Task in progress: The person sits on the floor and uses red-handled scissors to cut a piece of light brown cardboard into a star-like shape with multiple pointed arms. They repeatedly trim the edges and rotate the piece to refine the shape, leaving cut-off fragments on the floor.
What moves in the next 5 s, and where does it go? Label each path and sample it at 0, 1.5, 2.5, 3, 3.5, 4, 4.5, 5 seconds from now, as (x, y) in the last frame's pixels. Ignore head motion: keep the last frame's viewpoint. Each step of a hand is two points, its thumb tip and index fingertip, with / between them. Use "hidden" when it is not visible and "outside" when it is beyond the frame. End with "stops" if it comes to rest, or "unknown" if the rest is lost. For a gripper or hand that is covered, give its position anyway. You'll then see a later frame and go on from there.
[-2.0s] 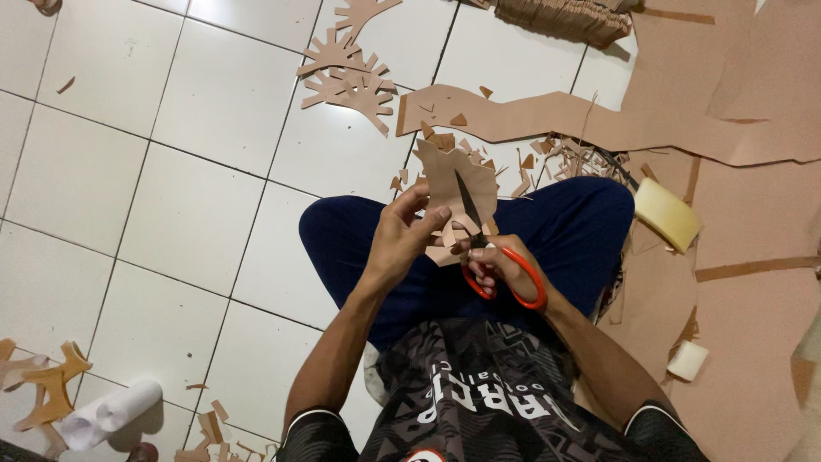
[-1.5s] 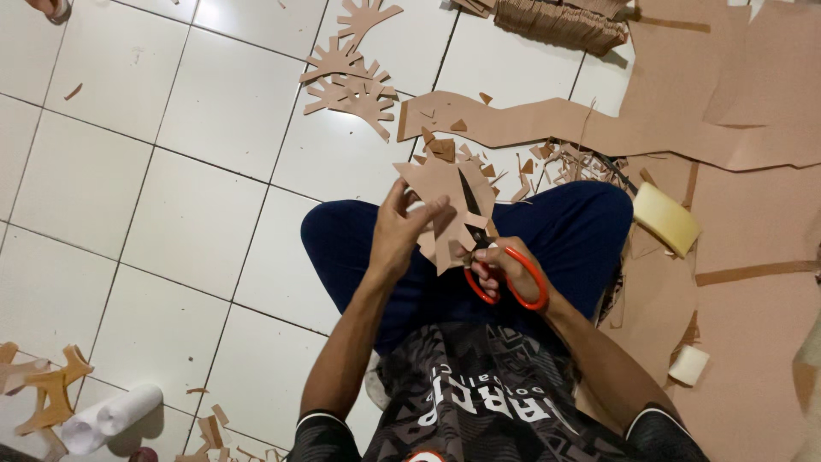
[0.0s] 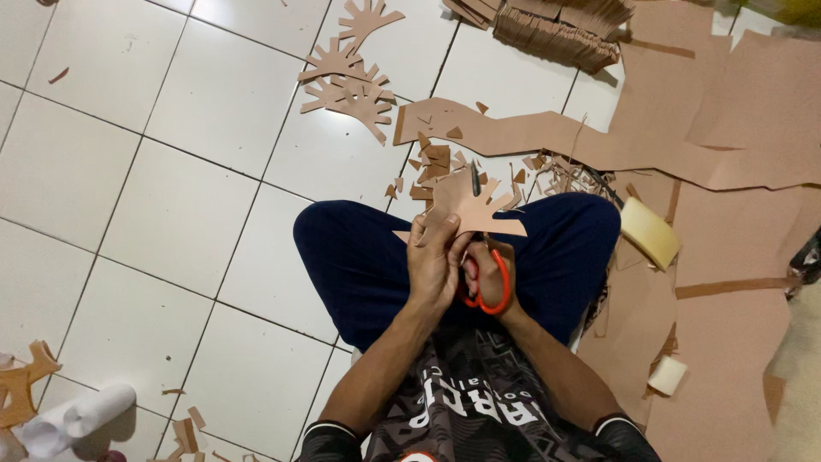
star-shaped cardboard cutout: (462, 209) (446, 157) (462, 174) (465, 207) (454, 204) (453, 211) (463, 212) (454, 207)
left hand: (450, 219)/(441, 220) (443, 191)/(427, 163) (442, 179)/(442, 152) (449, 206)/(452, 183) (451, 199)/(448, 184) (446, 203)/(433, 206) (454, 212)/(448, 203) (444, 204)/(440, 197)
right hand: (474, 243)/(470, 263) (463, 241)/(453, 230) (467, 258)/(460, 256) (474, 261)/(460, 266) (478, 252)/(461, 252) (481, 248)/(476, 265) (488, 233)/(477, 253) (480, 237)/(468, 245)

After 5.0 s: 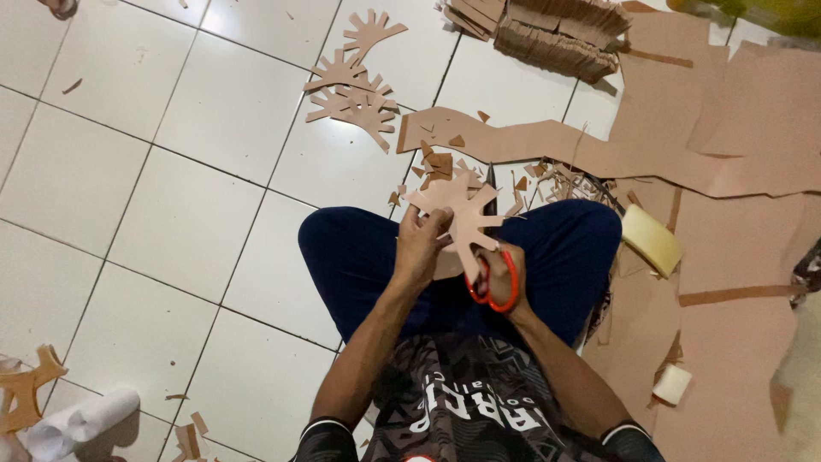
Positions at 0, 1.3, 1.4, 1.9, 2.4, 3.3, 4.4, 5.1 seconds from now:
red-handled scissors: (491, 241) (501, 218) (483, 232) (475, 235) (478, 240) (483, 239) (491, 242) (512, 220)
star-shaped cardboard cutout: (458, 213) (449, 175) (438, 153) (445, 165) (448, 168) (450, 207) (460, 223) (468, 227)
left hand: (448, 210)/(443, 203) (457, 203)/(447, 180) (444, 183)/(432, 159) (451, 196)/(436, 165) (455, 200)/(440, 167) (447, 215)/(435, 187) (454, 211)/(444, 211) (456, 219)/(449, 212)
right hand: (484, 243)/(471, 251) (477, 225)/(484, 209) (472, 246)/(475, 231) (465, 243)/(456, 237) (465, 247)/(465, 259) (479, 253)/(471, 263) (492, 242)/(478, 268) (509, 217)/(488, 231)

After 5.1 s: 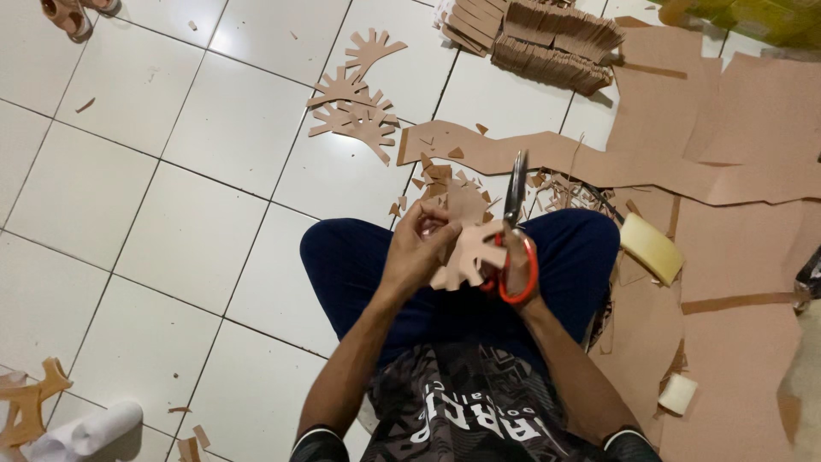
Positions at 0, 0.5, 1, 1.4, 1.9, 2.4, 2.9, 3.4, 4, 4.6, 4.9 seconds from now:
red-handled scissors: (511, 228) (517, 218) (473, 256) (475, 253) (476, 257) (483, 254) (482, 251) (481, 250) (484, 267) stops
star-shaped cardboard cutout: (467, 235) (455, 203) (430, 180) (431, 181) (433, 188) (442, 216) (445, 226) (462, 236) (468, 234) (474, 239) (479, 239)
left hand: (455, 227)/(448, 221) (461, 230)/(450, 205) (435, 204)/(423, 179) (445, 211)/(432, 185) (431, 201)/(378, 159) (440, 220)/(407, 178) (437, 229)/(427, 205) (434, 241)/(439, 230) (460, 221)/(451, 193) stops
right hand: (508, 225)/(488, 239) (481, 222)/(480, 213) (463, 267)/(460, 252) (462, 263)/(456, 251) (464, 265)/(465, 276) (475, 264)/(459, 265) (474, 258)/(474, 282) (477, 248)/(480, 273) (478, 258)/(475, 279) (480, 258)/(479, 262) (483, 256)/(472, 276)

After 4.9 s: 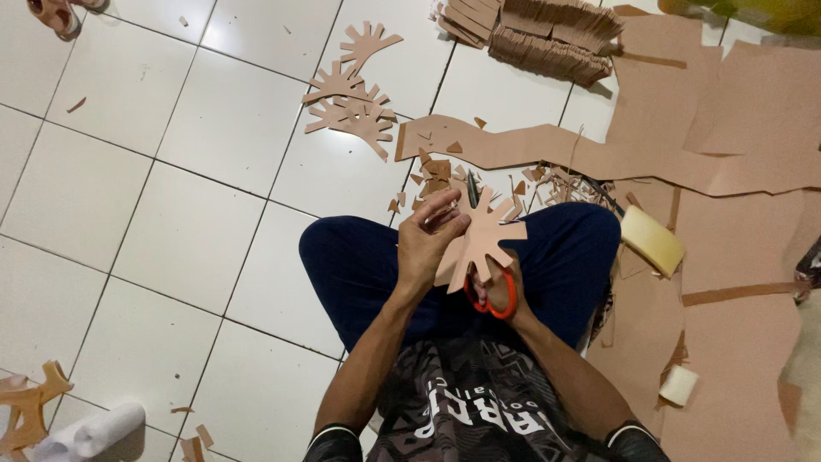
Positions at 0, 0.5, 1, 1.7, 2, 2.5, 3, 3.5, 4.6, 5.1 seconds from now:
red-handled scissors: (488, 261) (493, 250) (492, 252) (497, 255) (511, 261) (528, 260) (494, 264) (484, 267) (492, 269) (496, 275)
star-shaped cardboard cutout: (481, 234) (444, 250) (448, 256) (383, 94) stops
cardboard piece with taped edge: (446, 268) (446, 268) (446, 268) (446, 268) (446, 268) (486, 141) (435, 164) (440, 169) (448, 192) (456, 208)
left hand: (465, 218)/(456, 193) (452, 226)/(462, 214) (454, 236)/(461, 220) (379, 123)/(365, 111) (444, 204)/(433, 191) (443, 164)/(432, 161) (426, 205)/(420, 197) (437, 213)/(431, 208) (459, 233)/(450, 225) (447, 222)/(444, 209)
right hand: (485, 251)/(473, 270) (483, 258)/(472, 247) (489, 260)/(475, 269) (489, 258)/(473, 266) (503, 262)/(488, 272) (516, 260)/(504, 268) (485, 268)/(482, 277) (474, 273)/(469, 272) (477, 269)/(485, 287) (476, 276)/(469, 265)

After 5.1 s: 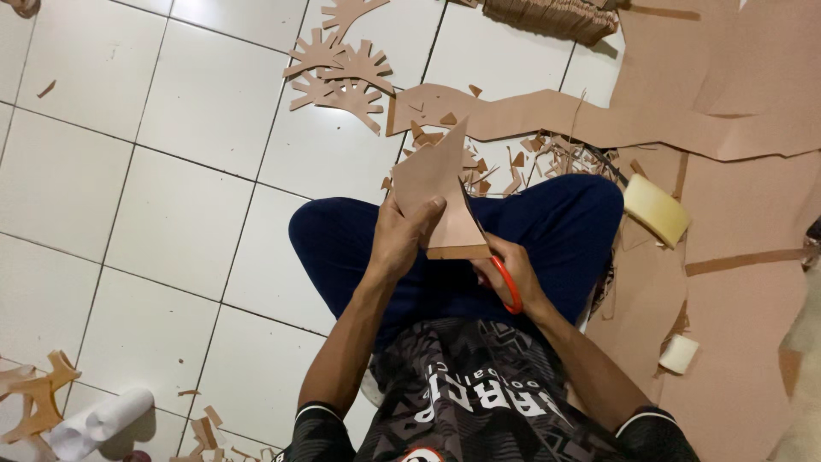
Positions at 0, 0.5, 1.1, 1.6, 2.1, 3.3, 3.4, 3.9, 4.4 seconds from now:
red-handled scissors: (491, 253) (495, 259) (502, 272) (506, 288) (474, 200) (478, 239) (478, 240) (473, 235) (468, 239)
cardboard piece with taped edge: (437, 193) (442, 198) (451, 213) (461, 226) (473, 251) (405, 147) (405, 147) (398, 173) (395, 139)
left hand: (438, 200)/(436, 185) (446, 208)/(439, 192) (445, 201)/(432, 170) (457, 212)/(438, 173) (457, 215)/(456, 190) (441, 199)/(431, 179) (441, 199)/(431, 182) (440, 201)/(432, 190) (414, 191)/(396, 157)
right hand: (471, 255)/(464, 243) (478, 251)/(475, 265) (478, 255)/(473, 261) (474, 263)/(475, 264) (472, 250)/(466, 251) (466, 245)/(458, 240) (466, 246)/(458, 241) (469, 236)/(457, 249) (460, 244)/(454, 254)

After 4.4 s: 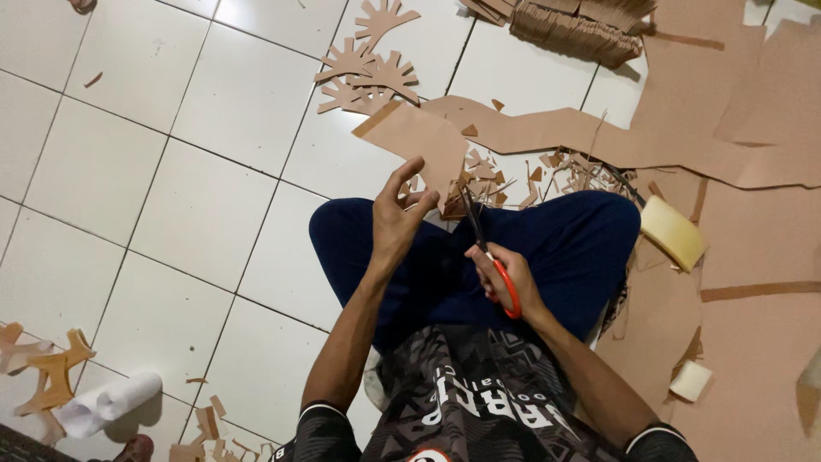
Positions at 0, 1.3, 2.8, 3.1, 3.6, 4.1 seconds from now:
red-handled scissors: (484, 246) (490, 244) (500, 226) (502, 219) (504, 221) (539, 203)
cardboard piece with taped edge: (421, 144) (461, 165) (454, 192) (467, 202) (477, 204) (475, 216)
left hand: (435, 195)/(420, 162) (465, 217)/(454, 183) (427, 202)/(419, 183) (443, 222)/(432, 208) (460, 233)/(447, 222) (435, 203)/(428, 180)
right hand: (476, 251)/(469, 261) (478, 252)/(466, 245) (500, 243)/(482, 247) (499, 231)/(501, 251) (499, 230)/(490, 256) (510, 221)/(516, 207)

